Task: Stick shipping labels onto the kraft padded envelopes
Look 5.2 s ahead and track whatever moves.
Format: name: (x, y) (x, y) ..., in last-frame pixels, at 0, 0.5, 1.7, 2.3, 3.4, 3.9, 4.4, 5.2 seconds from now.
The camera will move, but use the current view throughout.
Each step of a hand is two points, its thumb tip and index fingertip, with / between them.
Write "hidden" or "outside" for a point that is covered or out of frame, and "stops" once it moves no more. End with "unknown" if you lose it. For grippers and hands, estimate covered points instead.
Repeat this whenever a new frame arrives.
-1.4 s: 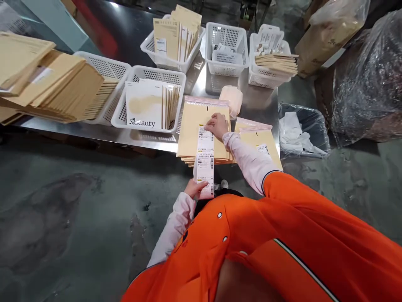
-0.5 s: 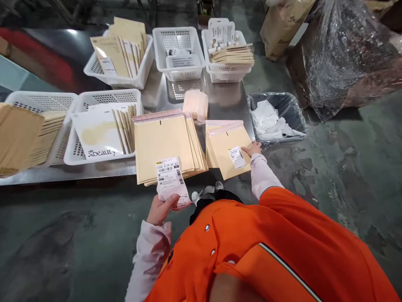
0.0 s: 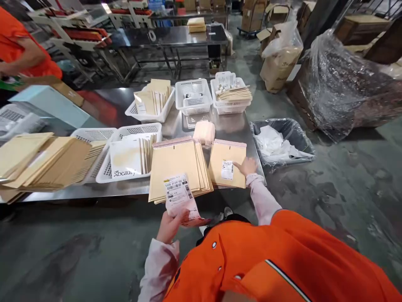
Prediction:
strip of shipping labels: (181, 198) (180, 204) (174, 224) (170, 200) (185, 220) (173, 206) (201, 197) (183, 194)
kraft padded envelope: (174, 166) (174, 166) (176, 167) (225, 159) (230, 166) hidden hidden hidden
kraft padded envelope: hidden hidden hidden (171, 167) (173, 170) (219, 149) (228, 165) (228, 165)
left hand: (189, 207)/(188, 203) (175, 200)/(167, 192) (178, 233)/(180, 229) (171, 209)/(173, 213) (192, 227)/(190, 226) (180, 218)/(178, 216) (200, 203)/(197, 205) (191, 206)/(189, 207)
right hand: (227, 160)/(233, 163) (177, 200)/(184, 200) (185, 166)/(195, 153) (229, 158)/(235, 150) (182, 165)/(190, 149) (233, 153)/(237, 148) (199, 193)/(197, 182) (173, 166)/(175, 163)

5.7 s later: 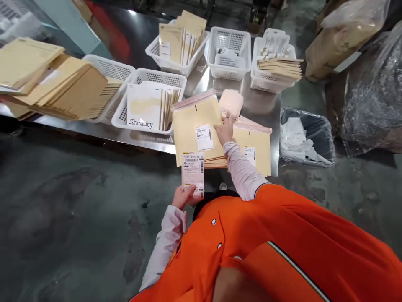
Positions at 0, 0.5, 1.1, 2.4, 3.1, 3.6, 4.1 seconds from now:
strip of shipping labels: (193, 174) (208, 167) (205, 174) (208, 169) (204, 167) (197, 183) (205, 172)
kraft padded envelope: (198, 128) (252, 150) (254, 150) hidden hidden hidden hidden
kraft padded envelope: hidden (200, 135) (200, 135) (254, 152) (254, 148) (254, 148) hidden
left hand: (197, 184)/(194, 183) (209, 172)/(207, 177) (200, 163)/(196, 174) (208, 173)/(206, 179) (208, 168)/(204, 168) (198, 190)/(198, 189) (206, 178)/(205, 181)
right hand: (216, 125)/(222, 119) (248, 149)/(253, 139) (199, 167)/(203, 166) (245, 150)/(252, 138) (200, 142)/(202, 142) (218, 128)/(224, 122) unknown

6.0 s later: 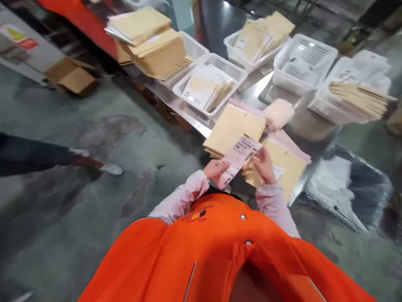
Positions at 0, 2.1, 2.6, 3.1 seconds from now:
strip of shipping labels: (237, 160) hidden (231, 135) (233, 137)
kraft padded envelope: (234, 129) (234, 129) (234, 129) (246, 125)
right hand: (240, 150)/(243, 143) (279, 168)/(291, 175) (272, 156)/(281, 157) (258, 151)/(263, 146)

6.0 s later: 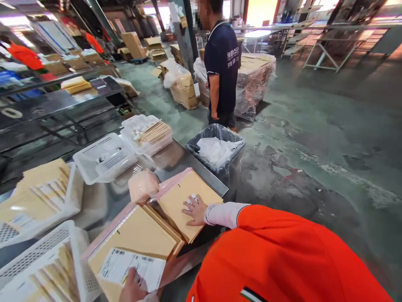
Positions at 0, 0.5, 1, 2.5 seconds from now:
right hand: (185, 225)/(181, 211) (186, 226)/(182, 211) (190, 220)/(185, 209) (178, 214)/(164, 199)

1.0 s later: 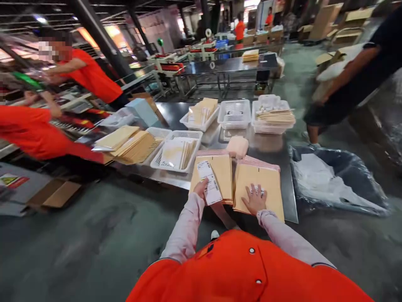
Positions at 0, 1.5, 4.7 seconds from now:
strip of shipping labels: (209, 182) hidden (266, 195)
right hand: (243, 197)/(246, 187) (247, 184)/(248, 166) (286, 166)/(267, 171)

